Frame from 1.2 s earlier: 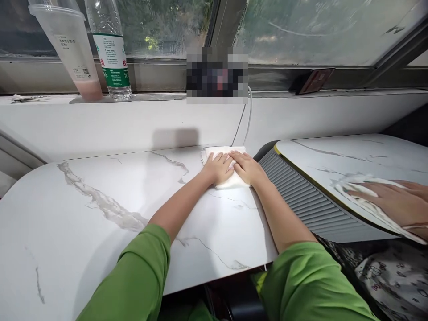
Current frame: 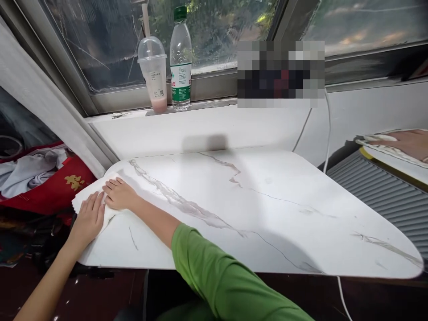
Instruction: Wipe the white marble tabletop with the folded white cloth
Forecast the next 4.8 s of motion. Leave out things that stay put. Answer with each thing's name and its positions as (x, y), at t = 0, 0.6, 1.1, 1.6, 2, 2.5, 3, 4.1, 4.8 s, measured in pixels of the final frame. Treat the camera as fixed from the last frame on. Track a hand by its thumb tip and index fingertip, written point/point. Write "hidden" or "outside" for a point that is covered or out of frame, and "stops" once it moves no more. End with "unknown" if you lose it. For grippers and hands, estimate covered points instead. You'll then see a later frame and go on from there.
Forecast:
folded white cloth: (99, 203) (196, 175) (288, 177) (226, 199) (115, 207) (130, 236) (271, 210) (174, 211) (96, 211)
left hand: (103, 207)/(104, 194) (205, 179)/(199, 169) (291, 181)/(294, 171) (225, 206)/(230, 191) (115, 215)/(120, 201) (146, 253)/(142, 226) (305, 235)/(291, 206) (175, 226)/(182, 205) (97, 212)/(103, 198)
right hand: (104, 197)/(104, 188) (204, 173)/(196, 165) (296, 176)/(291, 167) (228, 199)/(227, 185) (118, 207)/(118, 195) (140, 235)/(130, 220) (288, 214)/(274, 194) (173, 213)/(176, 193) (101, 203)/(99, 194)

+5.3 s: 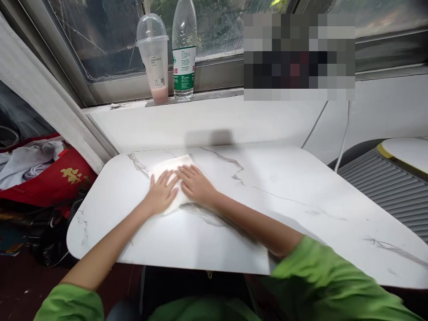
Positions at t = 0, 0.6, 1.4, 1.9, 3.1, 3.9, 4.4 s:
folded white cloth: (173, 183) (280, 172) (269, 156) (241, 158) (128, 166) (123, 181) (107, 230)
left hand: (177, 188)/(180, 176) (288, 177)/(290, 165) (273, 155)/(274, 145) (247, 158)/(248, 148) (119, 164)/(124, 159) (120, 181)/(126, 167) (110, 223)/(118, 203)
right hand: (182, 183)/(175, 172) (292, 172)/(281, 160) (278, 151)/(272, 143) (251, 154)/(247, 145) (129, 165)/(128, 157) (122, 184)/(125, 168) (107, 240)/(110, 211)

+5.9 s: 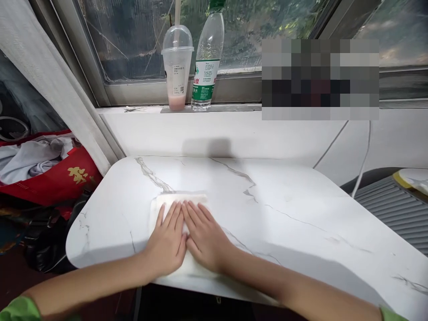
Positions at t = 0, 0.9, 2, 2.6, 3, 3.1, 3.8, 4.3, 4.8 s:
folded white cloth: (181, 234) (199, 188) (228, 171) (258, 246) (283, 249) (268, 219) (253, 178) (338, 272) (365, 264)
left hand: (185, 233)/(188, 208) (204, 189)/(201, 175) (227, 167)/(227, 160) (273, 250)/(262, 222) (298, 264)/(293, 231) (284, 231)/(280, 208) (265, 179)/(259, 168) (383, 305)/(364, 261) outside/(393, 255)
right hand: (188, 233)/(180, 207) (207, 186)/(198, 173) (233, 165)/(229, 159) (276, 251)/(264, 237) (294, 242)/(280, 233) (281, 213)/(271, 208) (266, 173)/(256, 166) (361, 271)/(332, 237) (394, 249)/(352, 223)

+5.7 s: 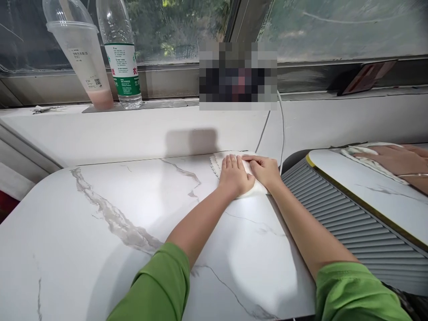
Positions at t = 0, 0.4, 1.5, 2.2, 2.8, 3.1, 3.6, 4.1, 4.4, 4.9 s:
folded white cloth: (241, 175) (238, 178) (217, 185) (196, 253) (180, 187) (176, 176) (159, 256) (147, 206) (146, 177) (130, 234)
left hand: (249, 174)/(237, 157) (247, 182)/(237, 165) (221, 180)/(219, 168) (209, 260)/(207, 224) (181, 184)/(182, 171) (175, 173)/(178, 162) (164, 261)/(169, 227) (144, 200)/(148, 185) (142, 170)/(146, 162) (127, 230)/(133, 208)
right hand: (251, 161)/(240, 159) (245, 168)/(239, 161) (222, 175)/(219, 166) (209, 243)/(204, 214) (184, 177)/(181, 170) (179, 168)/(176, 161) (168, 251)/(165, 218) (148, 204)/(148, 186) (146, 173)/(147, 161) (131, 234)/(131, 210)

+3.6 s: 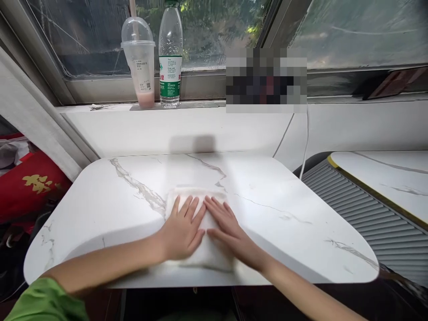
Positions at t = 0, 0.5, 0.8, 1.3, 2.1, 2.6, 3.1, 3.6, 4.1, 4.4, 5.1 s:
folded white cloth: (199, 227) (181, 190) (176, 167) (170, 210) (149, 168) (136, 198) (72, 254) (119, 173) (140, 220) (154, 248) (174, 172)
left hand: (205, 230)/(207, 205) (180, 184)/(180, 173) (173, 160)/(176, 154) (169, 206)/(171, 190) (146, 161)/(151, 157) (132, 191)/(137, 181) (63, 242)/(75, 221) (114, 166)/(119, 161) (137, 216)/(140, 196) (159, 246)/(161, 216) (174, 170)/(174, 160)
right hand: (207, 224)/(202, 199) (183, 188)/(180, 174) (178, 163)/(177, 154) (172, 210)/(170, 191) (149, 168)/(149, 158) (135, 199)/(134, 184) (52, 263)/(64, 232) (113, 172)/(112, 163) (140, 229)/(134, 206) (162, 251)/(150, 222) (177, 171)/(174, 160)

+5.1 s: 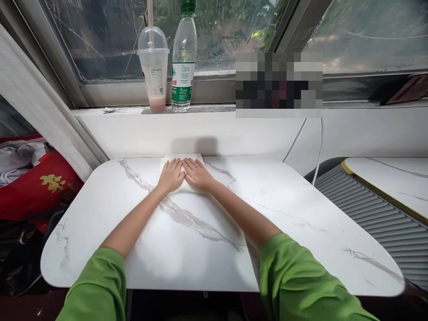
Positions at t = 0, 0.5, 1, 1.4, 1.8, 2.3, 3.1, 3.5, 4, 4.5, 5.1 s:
folded white cloth: (183, 174) (216, 251) (215, 170) (219, 185) (256, 250) (233, 173) (324, 252) (304, 208) (265, 172) (279, 239) (238, 175)
left hand: (183, 172)/(183, 162) (232, 274)/(230, 234) (218, 170)/(217, 161) (224, 189)/(222, 175) (280, 272)/(270, 236) (238, 174)/(238, 164) (351, 263)/(330, 228) (315, 210)/(305, 191) (275, 173)/(270, 164) (287, 245)/(283, 220) (239, 172)/(237, 162)
right hand: (186, 174)/(183, 162) (226, 264)/(220, 232) (219, 167)/(213, 158) (225, 184)/(218, 172) (273, 252)/(265, 222) (240, 170)/(233, 162) (342, 250)/(324, 223) (312, 201)/(295, 185) (275, 169)/(270, 161) (284, 246)/(289, 217) (243, 170)/(235, 164)

